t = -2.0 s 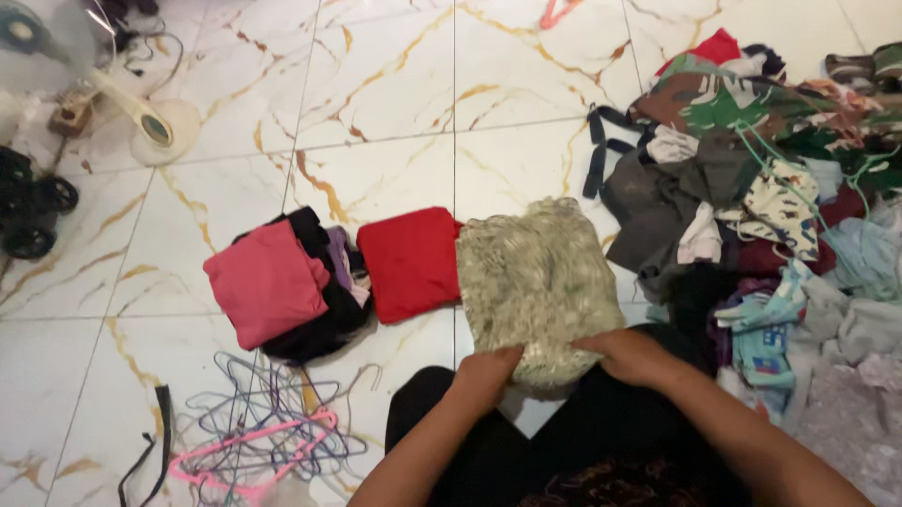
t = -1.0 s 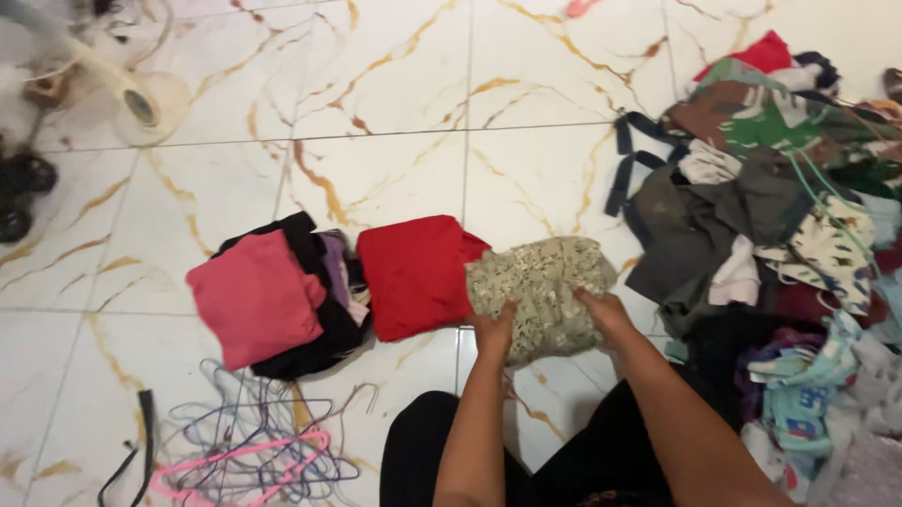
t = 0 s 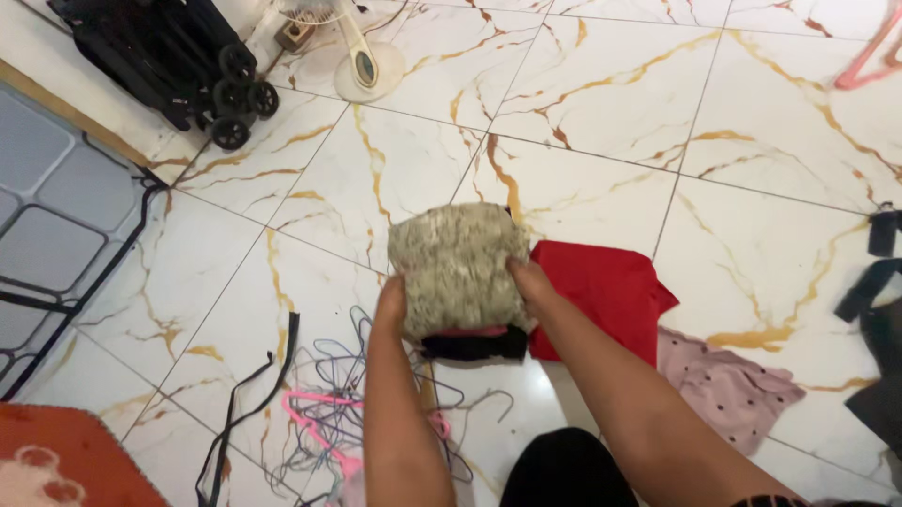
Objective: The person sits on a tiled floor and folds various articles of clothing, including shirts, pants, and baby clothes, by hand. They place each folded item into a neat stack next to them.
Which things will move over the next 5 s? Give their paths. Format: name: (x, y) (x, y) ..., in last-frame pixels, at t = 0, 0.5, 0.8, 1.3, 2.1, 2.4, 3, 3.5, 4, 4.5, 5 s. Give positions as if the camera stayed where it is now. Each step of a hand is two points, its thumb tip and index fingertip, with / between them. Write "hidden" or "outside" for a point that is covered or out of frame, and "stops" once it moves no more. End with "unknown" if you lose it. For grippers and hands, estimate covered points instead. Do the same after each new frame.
green floral garment: (457, 268) (470, 261) (476, 261) (474, 262) stops
left hand: (402, 268)/(404, 272) (455, 265)/(424, 239) (476, 266)/(440, 223) (482, 267)/(446, 220) (619, 344)/(592, 307) (709, 407)/(705, 390) outside outside outside outside (852, 486)/(846, 447)
right hand: (501, 250)/(495, 246) (474, 262)/(491, 214) (452, 270)/(458, 229) (468, 269)/(484, 230) (612, 342)/(616, 315) (713, 408)/(713, 385) outside outside outside outside outside

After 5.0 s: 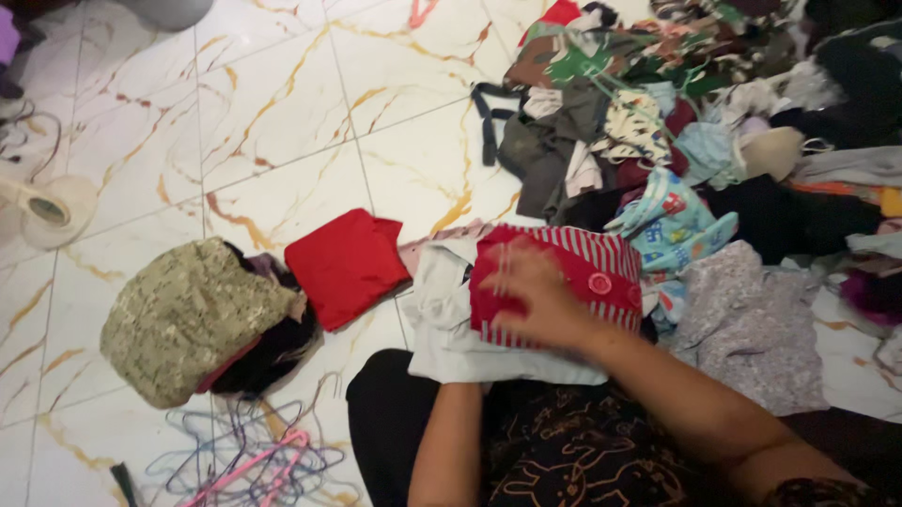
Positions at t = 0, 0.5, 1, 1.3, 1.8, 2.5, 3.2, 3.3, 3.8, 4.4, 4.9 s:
pink polka-dot garment: (430, 249) (430, 249) (430, 249) (430, 249) (430, 249) (447, 253) (339, 133) (331, 143) (352, 153) stops
light gray button-up shirt: (458, 324) (484, 337) (498, 330) (505, 330) (509, 301) (389, 330) (418, 310) (430, 306) (447, 293) (443, 272) (463, 297)
red and gray striped sweater: (561, 284) (552, 300) (671, 205) (635, 243) (674, 196) (670, 221) stops
left hand: (463, 266)/(469, 246) (440, 250)/(434, 223) (437, 247)/(430, 219) (430, 247)/(423, 219) (437, 238)/(432, 215) (415, 286)/(417, 278) (398, 274)/(404, 270) (398, 273)/(404, 270) (416, 272)/(425, 265) (442, 306)/(432, 272) (448, 305)/(450, 293)
right hand: (500, 324)/(491, 282) (549, 293)/(549, 263) (703, 180)/(738, 159) (578, 314)/(549, 268) (597, 195)/(627, 164) (441, 288)/(437, 242) (371, 166)/(350, 129) (373, 171)/(358, 141) (487, 259)/(471, 249) (478, 272)/(468, 260) (499, 327)/(491, 303)

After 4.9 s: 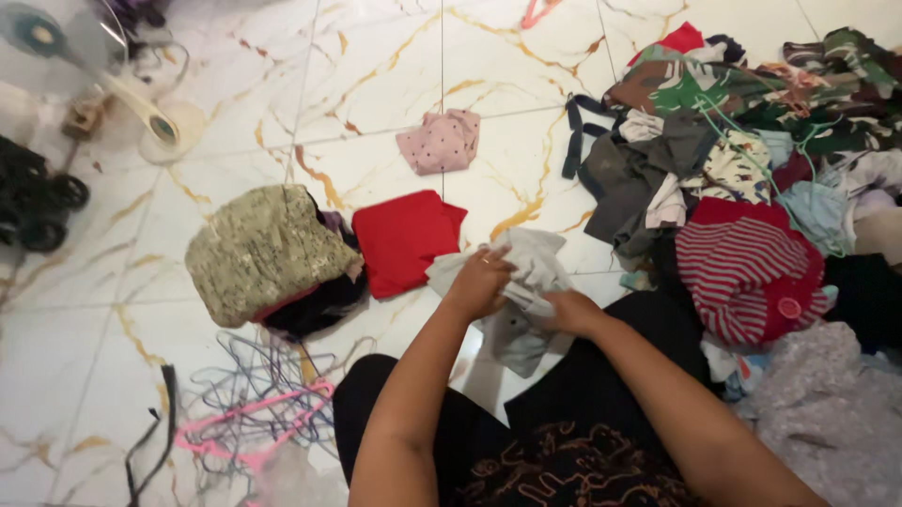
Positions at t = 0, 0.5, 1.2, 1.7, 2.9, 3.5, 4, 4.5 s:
light gray button-up shirt: (514, 296) (494, 296) (483, 306) (470, 129) (526, 215) (514, 257) (500, 258) (538, 251)
left hand: (501, 299)/(505, 289) (399, 260)/(385, 251) (359, 277)/(361, 273) (263, 177)/(257, 174) (396, 319)/(399, 312) (426, 334)/(425, 333) (412, 268)/(383, 253) (428, 276)/(411, 269)
right hand: (545, 332)/(540, 308) (577, 255)/(575, 243) (616, 221)/(613, 217) (715, 88)/(705, 76) (669, 231)/(658, 228) (600, 268)/(602, 260) (442, 223)/(439, 203) (495, 230)/(493, 206)

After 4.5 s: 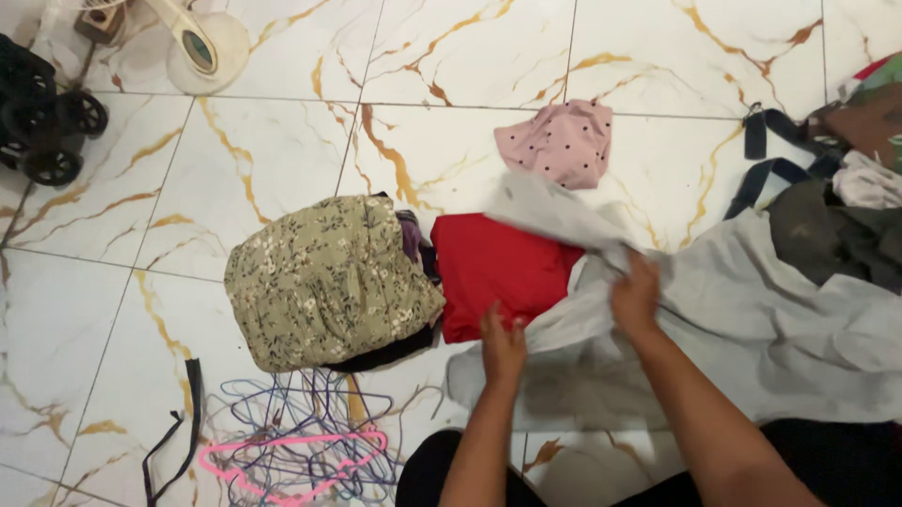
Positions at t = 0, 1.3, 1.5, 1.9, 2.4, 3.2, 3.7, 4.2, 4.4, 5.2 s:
folded red garment: (499, 273) (471, 147) (474, 136) stops
light gray button-up shirt: (691, 338) (703, 271) (703, 271) (741, 317) (705, 362) (650, 350) (647, 350) (627, 354) (637, 358) (617, 361)
left hand: (524, 320)/(502, 303) (515, 245)/(477, 187) (520, 239)/(471, 194) (510, 267)/(491, 248) (582, 394)/(588, 354) (496, 399)/(482, 386) (471, 384)/(453, 382) (443, 402)/(422, 383) (452, 378)/(433, 356) (514, 365)/(493, 345)
right hand: (622, 278)/(627, 248) (503, 200)/(485, 182) (502, 192)/(487, 167) (659, 317)/(662, 294) (670, 334)/(662, 326) (744, 368)/(794, 380) (681, 404)/(678, 369) (687, 407)/(704, 369) (719, 384)/(787, 371) (724, 407)/(771, 404)

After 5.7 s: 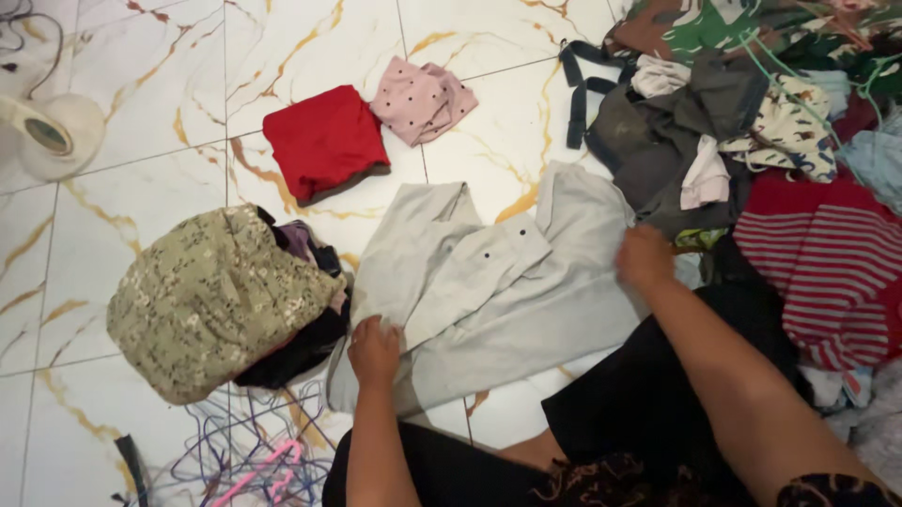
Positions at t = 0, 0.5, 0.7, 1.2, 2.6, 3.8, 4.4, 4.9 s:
light gray button-up shirt: (493, 289) (493, 271) (496, 268) (501, 267) (497, 272) (503, 294) (525, 300) (503, 311)
left hand: (396, 332)/(382, 318) (418, 257)/(395, 237) (392, 239)/(374, 235) (421, 329)/(409, 285) (423, 302)/(413, 285) (393, 357)/(385, 339) (431, 297)/(411, 287) (440, 405)/(457, 401)
right hand: (628, 259)/(630, 252) (554, 216)/(556, 189) (570, 181)/(571, 173) (497, 201)/(505, 181) (580, 249)/(579, 227) (625, 291)/(620, 273) (614, 259)/(607, 233) (601, 251)/(591, 246)

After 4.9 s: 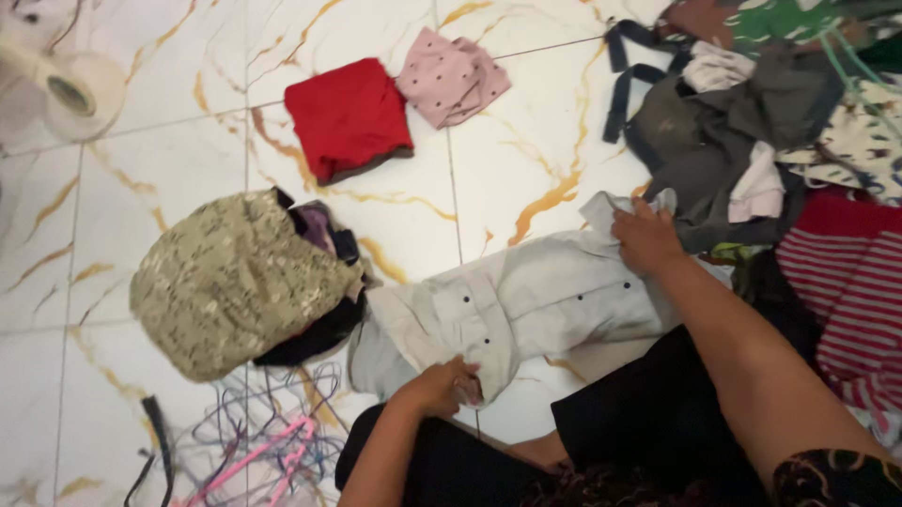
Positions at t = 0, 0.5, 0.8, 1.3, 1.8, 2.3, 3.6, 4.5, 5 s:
light gray button-up shirt: (521, 303) (524, 304) (522, 298) (523, 304) (529, 296) (526, 287) (523, 295) (522, 281) (537, 292)
left hand: (454, 393)/(471, 390) (400, 298)/(398, 291) (391, 293)/(384, 290) (383, 306)/(381, 299) (448, 326)/(427, 301) (453, 337)/(425, 334) (430, 343)/(425, 334) (410, 309)/(404, 297) (506, 342)/(492, 305)
right hand: (628, 246)/(618, 240) (618, 227)/(612, 224) (628, 243)/(620, 229) (628, 233)/(626, 230) (582, 269)/(576, 244) (557, 318)/(553, 301) (573, 268)/(577, 246) (602, 250)/(607, 243) (641, 267)/(669, 288)

